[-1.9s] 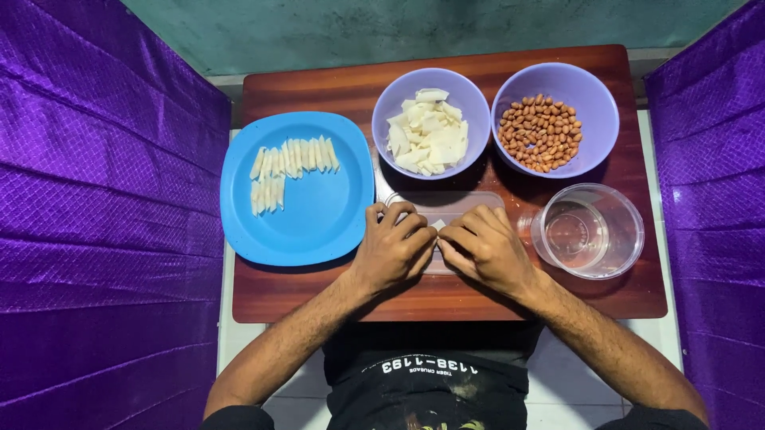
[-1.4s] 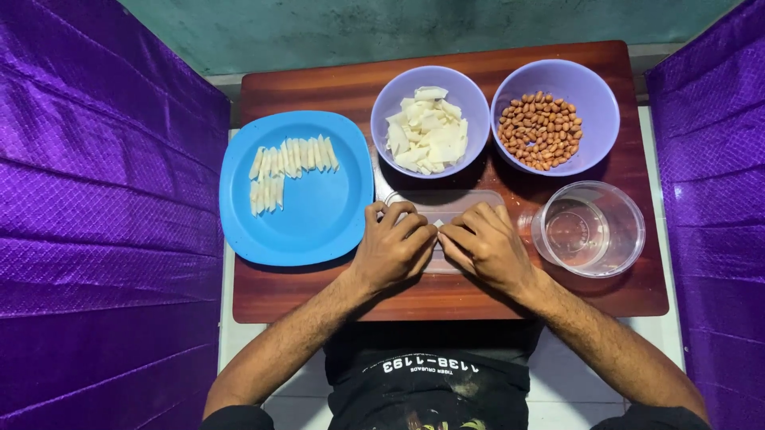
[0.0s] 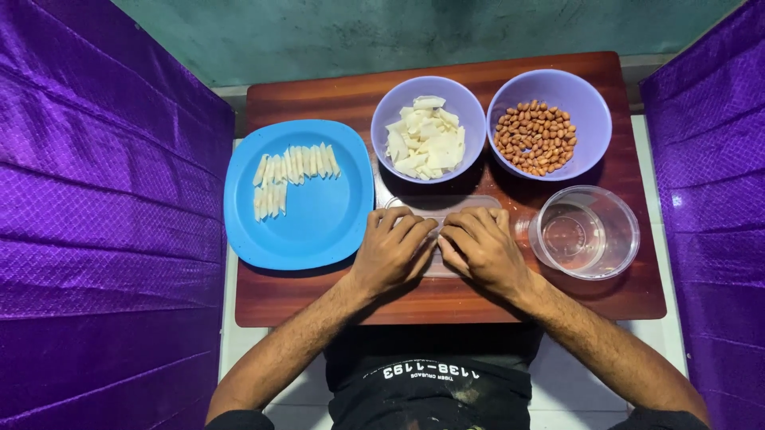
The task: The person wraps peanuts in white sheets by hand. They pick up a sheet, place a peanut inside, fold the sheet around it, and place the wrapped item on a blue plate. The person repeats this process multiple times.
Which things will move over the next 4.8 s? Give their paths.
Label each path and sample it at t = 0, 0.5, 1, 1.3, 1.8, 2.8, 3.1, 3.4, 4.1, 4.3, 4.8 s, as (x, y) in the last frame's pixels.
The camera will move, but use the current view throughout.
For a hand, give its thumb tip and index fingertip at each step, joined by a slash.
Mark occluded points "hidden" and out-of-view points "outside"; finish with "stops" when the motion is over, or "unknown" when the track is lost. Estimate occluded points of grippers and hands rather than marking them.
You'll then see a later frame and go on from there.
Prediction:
rolled white sheet with peanut: (436, 235) (456, 215) (472, 204) (481, 188) (460, 194) (508, 252) (502, 251) (498, 248) (496, 241) (497, 237) (493, 231)
left hand: (433, 240)/(437, 225) (447, 246)/(451, 224) (481, 227)/(482, 188) (484, 201)/(490, 187) (455, 195)/(465, 197) (501, 260)/(503, 240) (498, 256)/(504, 241) (492, 254)/(497, 235) (489, 247)/(495, 232) (489, 242)/(495, 228) (486, 235)/(493, 226)
right hand: (441, 235)/(445, 233) (465, 218)/(471, 210) (494, 211)/(495, 207) (509, 226)/(525, 193) (533, 266)/(566, 239) (545, 292)/(603, 330) (556, 313)/(601, 331) (546, 317)/(578, 317) (534, 310)/(564, 295) (534, 300)/(560, 287) (532, 285)/(561, 280)

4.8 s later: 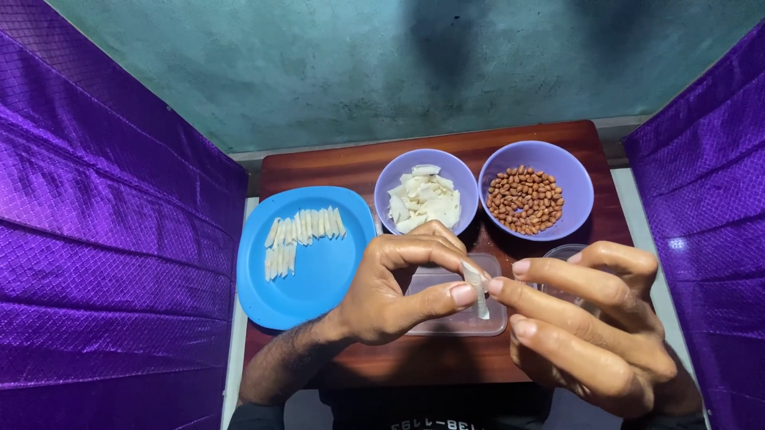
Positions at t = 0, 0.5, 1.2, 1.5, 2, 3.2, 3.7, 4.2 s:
rolled white sheet with peanut: (477, 288) (474, 291) (463, 269) (460, 255) (466, 261) (460, 247) (463, 256) (460, 256)
left hand: (473, 292)/(478, 283) (470, 294)/(477, 283) (460, 272)/(464, 263) (464, 270)/(468, 254) (468, 274)/(472, 257) (467, 263)/(469, 244) (471, 270)/(469, 246) (471, 271)/(471, 236)
right hand: (512, 336)/(533, 332) (513, 339)/(532, 331) (462, 311)/(474, 243) (468, 282)/(481, 247) (476, 275)/(485, 235) (474, 258)/(474, 253) (486, 256)/(479, 261) (481, 255)/(474, 259)

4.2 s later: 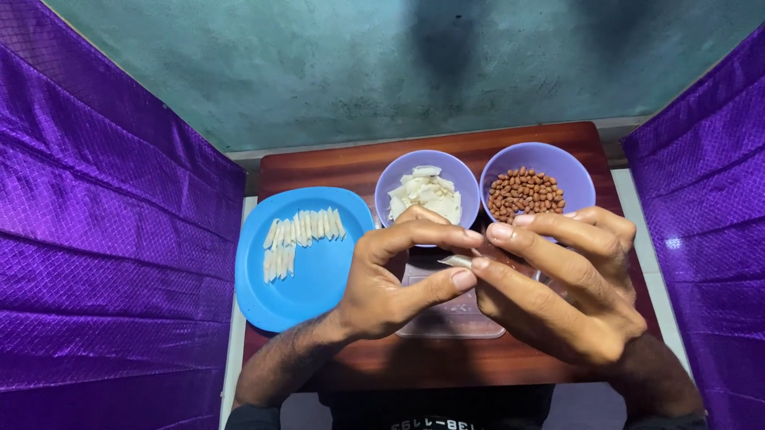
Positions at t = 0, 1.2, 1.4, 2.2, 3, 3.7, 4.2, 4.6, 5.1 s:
rolled white sheet with peanut: (460, 262) (467, 284) (458, 279) (468, 280) (472, 266) (476, 275) (456, 274) (456, 270) (478, 270)
left hand: (471, 277)/(471, 242) (461, 285)/(456, 222) (463, 288)/(456, 215) (457, 276)/(456, 219) (463, 274)/(452, 229) (473, 285)/(459, 253) (447, 277)/(440, 211) (461, 278)/(451, 212) (470, 280)/(458, 256)
right hand: (481, 260)/(475, 265) (465, 287)/(485, 275) (463, 291)/(480, 275) (457, 281)/(483, 271) (465, 272)/(506, 261) (469, 281)/(497, 247) (463, 292)/(499, 262) (465, 283)/(487, 274) (476, 281)/(507, 258)

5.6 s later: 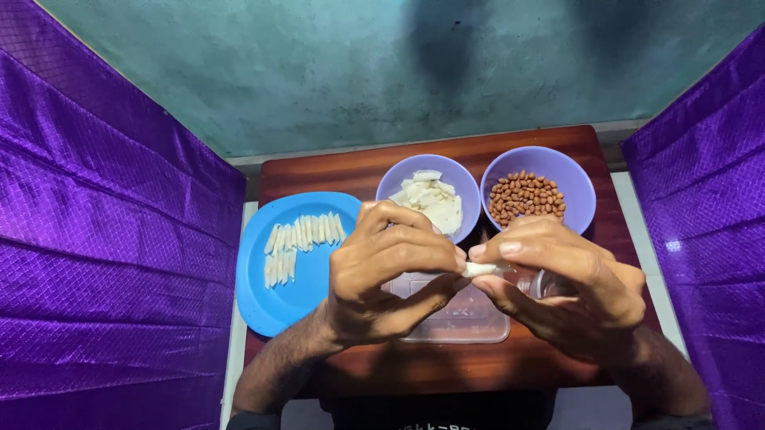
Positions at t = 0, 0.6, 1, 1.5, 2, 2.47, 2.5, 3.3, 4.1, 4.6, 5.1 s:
rolled white sheet with peanut: (480, 269) (487, 268) (484, 271) (482, 268) (472, 270) (476, 272) (477, 274) (477, 273) (479, 288) (441, 275) (336, 272)
left hand: (468, 268)/(460, 265) (479, 274)/(472, 262) (469, 267)/(470, 266) (470, 268)/(469, 263) (468, 267)/(467, 248) (473, 282)/(456, 280) (473, 282)/(457, 279) (468, 284)/(461, 280) (471, 283)/(471, 281) (368, 277)/(353, 258) (275, 289)/(271, 285)
right hand: (472, 286)/(506, 252) (482, 279)/(511, 239) (479, 280)/(502, 234) (477, 278)/(496, 232) (483, 280)/(501, 229) (482, 285)/(507, 233) (482, 285)/(508, 233) (478, 286)/(503, 235) (479, 296)/(497, 239) (459, 276)/(455, 237) (331, 282)/(323, 278)

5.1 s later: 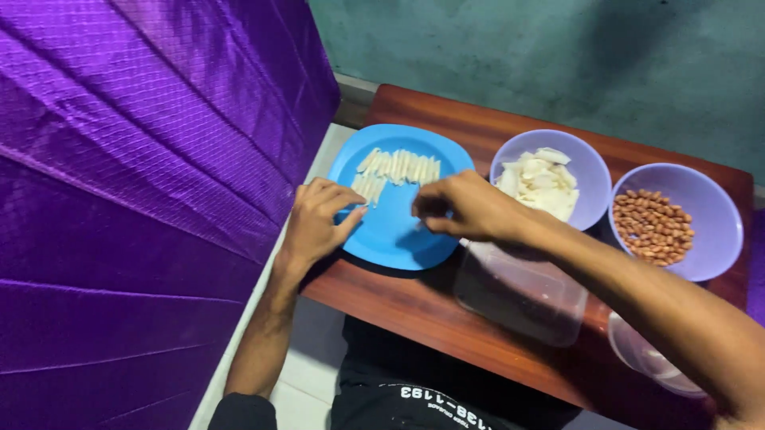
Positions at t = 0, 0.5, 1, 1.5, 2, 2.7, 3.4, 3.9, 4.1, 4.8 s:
rolled white sheet with peanut: (448, 212) (373, 194) (374, 197) (374, 195) hidden hidden (403, 196) stops
clump of white wrapper sheets: hidden hidden hidden hidden hidden hidden (578, 165) (566, 167) (561, 166) (553, 172)
left hand: (365, 208)/(363, 203) (362, 194)/(360, 192) (366, 197)/(366, 194) (362, 195)/(362, 192) (377, 204)/(378, 194) (509, 190)/(515, 172) (561, 181)/(566, 162) (546, 179)/(545, 165) (546, 174)/(549, 156) (544, 179)/(562, 157)
right hand: (426, 222)/(418, 215) (381, 198)/(377, 197) (385, 200)/(384, 195) (386, 190)/(384, 190) (498, 149)/(493, 139) (534, 223)/(525, 178) (576, 181)/(573, 158) (574, 181)/(573, 181) (569, 187)/(567, 190) (567, 189)/(561, 176)

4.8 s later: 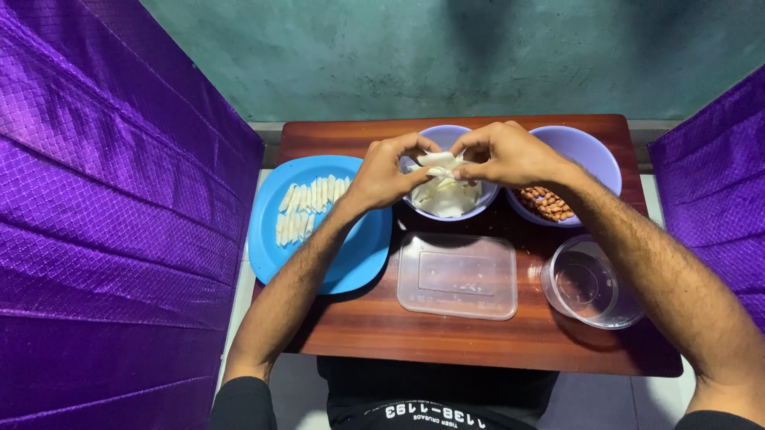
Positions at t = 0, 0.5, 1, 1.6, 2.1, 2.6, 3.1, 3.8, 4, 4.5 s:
small white wrapper sheet: hidden hidden hidden hidden (448, 174) (459, 139) hidden hidden hidden hidden
left hand: (434, 173)/(441, 150) (436, 161)/(443, 143) (440, 179)/(439, 169) (427, 183)/(421, 178) (423, 194)/(424, 174) (426, 176)/(422, 173) (432, 167)/(425, 172) (448, 171)/(447, 167) (446, 168)/(446, 168) (426, 187)/(423, 173)
right hand: (457, 176)/(449, 166) (457, 179)/(448, 170) (463, 173)/(450, 164) (450, 182)/(455, 171) (450, 183)/(450, 171) (460, 155)/(462, 154) (472, 181)/(443, 151) (457, 168)/(450, 163) (457, 168)/(449, 163) (462, 187)/(459, 174)

